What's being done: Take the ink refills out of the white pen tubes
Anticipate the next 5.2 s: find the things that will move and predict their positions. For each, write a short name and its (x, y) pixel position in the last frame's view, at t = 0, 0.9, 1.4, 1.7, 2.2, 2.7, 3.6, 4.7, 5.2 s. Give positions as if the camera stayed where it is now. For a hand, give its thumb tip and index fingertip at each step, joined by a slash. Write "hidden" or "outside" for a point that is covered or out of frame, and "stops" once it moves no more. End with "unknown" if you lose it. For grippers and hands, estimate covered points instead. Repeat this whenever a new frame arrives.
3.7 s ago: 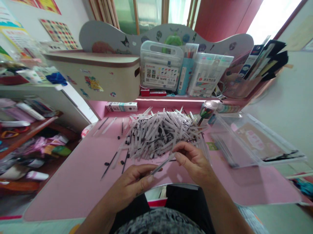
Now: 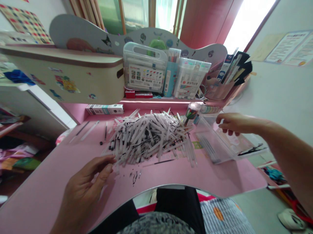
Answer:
translucent white pen tube: (192, 153) (194, 151) (121, 178) (105, 178) (128, 165) (138, 171) (138, 172) (114, 182) (113, 183)
thin black ink refill: (160, 162) (160, 162) (160, 162) (158, 163) (154, 164) (159, 150) (149, 156) hidden hidden
left hand: (110, 167)/(112, 160) (114, 169)/(115, 161) (121, 179)/(126, 172) (106, 166)/(113, 169) (134, 162)/(139, 160) (144, 173)/(149, 162) (143, 173)/(148, 163) (120, 164)/(126, 149) (121, 164)/(127, 150)
right hand: (221, 127)/(218, 127) (200, 159)/(197, 155) (138, 195)/(131, 191) (152, 166)/(149, 168) (158, 162)/(154, 166) (169, 136)/(176, 124) (161, 141)/(169, 130) (153, 161)/(152, 160) (154, 163)/(155, 165)

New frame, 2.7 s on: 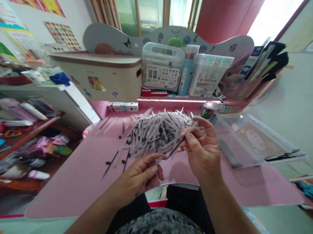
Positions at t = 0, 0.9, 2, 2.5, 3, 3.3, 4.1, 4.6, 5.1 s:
translucent white pen tube: (155, 165) (154, 167) (133, 172) (133, 173) (144, 170) (137, 174) (142, 171) (145, 170) (146, 168)
thin black ink refill: (177, 147) (166, 151) hidden hidden hidden hidden hidden hidden hidden
small black pen end cap: hidden hidden hidden hidden (163, 165) (161, 154) (154, 154) (153, 158) (155, 157)
left hand: (160, 167)/(164, 158) (159, 167)/(163, 159) (139, 156)/(144, 144) (139, 157)/(144, 144) (148, 167)/(150, 167) (143, 162)/(144, 160) (149, 164)/(151, 160) (153, 170)/(155, 165) (152, 167)/(154, 164)
right hand: (187, 134)/(194, 122) (177, 138)/(186, 128) (167, 158)/(165, 157) (167, 160)/(168, 162) (165, 161)/(162, 161) (166, 153)/(162, 152) (155, 155)/(152, 152) (153, 156)/(161, 166) (156, 154)/(158, 162)

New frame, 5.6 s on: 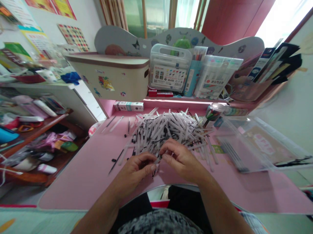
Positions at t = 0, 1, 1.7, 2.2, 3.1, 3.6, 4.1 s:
translucent white pen tube: (152, 166) (129, 162) (125, 146) (129, 147) (133, 148) (146, 152) (146, 153)
small black pen end cap: (160, 156) (122, 137) (109, 145) (113, 144) (115, 144) (123, 147) (123, 147)
left hand: (158, 166)/(159, 164) (130, 145)/(130, 145) (117, 145)/(118, 140) (119, 146)/(122, 142) (124, 142)/(126, 143) (137, 147)/(136, 147) (136, 147)/(137, 147)
right hand: (163, 155)/(162, 159) (168, 147)/(166, 144) (172, 161)/(166, 163) (165, 163)/(160, 161) (173, 161)/(170, 162) (169, 161)/(166, 159) (170, 160)/(166, 158)

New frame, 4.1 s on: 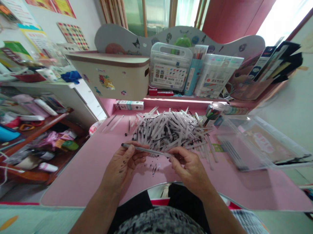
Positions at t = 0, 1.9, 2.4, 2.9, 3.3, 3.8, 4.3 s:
translucent white pen tube: (147, 151) hidden (240, 132) hidden hidden hidden hidden
left hand: (137, 146)/(138, 145) (130, 144)/(131, 141) (130, 145)/(131, 141) (130, 146)/(131, 142) (131, 144)/(131, 142) (120, 129)/(120, 125) (121, 142)/(124, 144)

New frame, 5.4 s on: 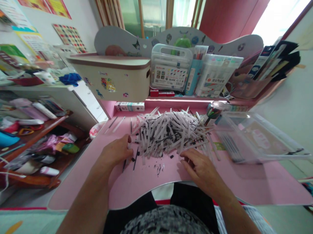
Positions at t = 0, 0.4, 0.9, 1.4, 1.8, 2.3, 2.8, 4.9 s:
translucent white pen tube: hidden hidden hidden hidden (126, 133) (139, 146) (152, 147) hidden
thin black ink refill: hidden hidden hidden hidden (158, 138) (158, 136) (159, 144) hidden
left hand: (130, 151)/(130, 143) (130, 150)/(130, 141) (110, 135)/(114, 129) (119, 133)/(122, 127) (125, 132)/(130, 127) (153, 141)/(154, 141) (160, 142)/(158, 144) unknown
right hand: (184, 160)/(179, 159) (170, 139)/(167, 141) (168, 138)/(166, 140) (167, 136)/(166, 139) (167, 137)/(166, 140) (166, 142)/(162, 143) (159, 147)/(158, 149) (198, 158)/(194, 157)

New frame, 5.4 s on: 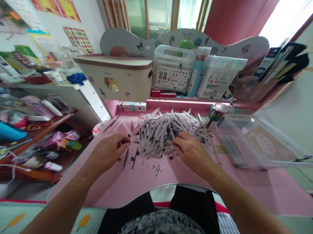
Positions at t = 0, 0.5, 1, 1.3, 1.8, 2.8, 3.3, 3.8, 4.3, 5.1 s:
translucent white pen tube: (130, 153) (130, 153) (130, 154) (129, 152) (126, 143) (148, 142) (150, 140) (138, 135) (151, 149) (151, 150)
thin black ink refill: hidden hidden (177, 126) (180, 129) (179, 135) (173, 141) (170, 142) hidden hidden hidden
small pen tip: hidden hidden hidden hidden hidden hidden hidden hidden (176, 152) (170, 152)
left hand: (130, 143)/(131, 144) (126, 147)/(124, 151) (132, 148)/(127, 152) (131, 148)/(128, 153) (128, 146)/(123, 153) (150, 143)/(150, 140) (150, 141)/(151, 138) (137, 134)/(137, 134) (152, 151)/(152, 146) (157, 151)/(155, 148)
right hand: (175, 144)/(172, 148) (163, 136)/(162, 140) (176, 129)/(178, 129) (180, 129)/(182, 129) (179, 133)/(181, 133) (191, 137)/(190, 137) (171, 149)/(171, 140) (170, 160)/(167, 159) (176, 154)/(174, 154) (172, 154)/(170, 154)

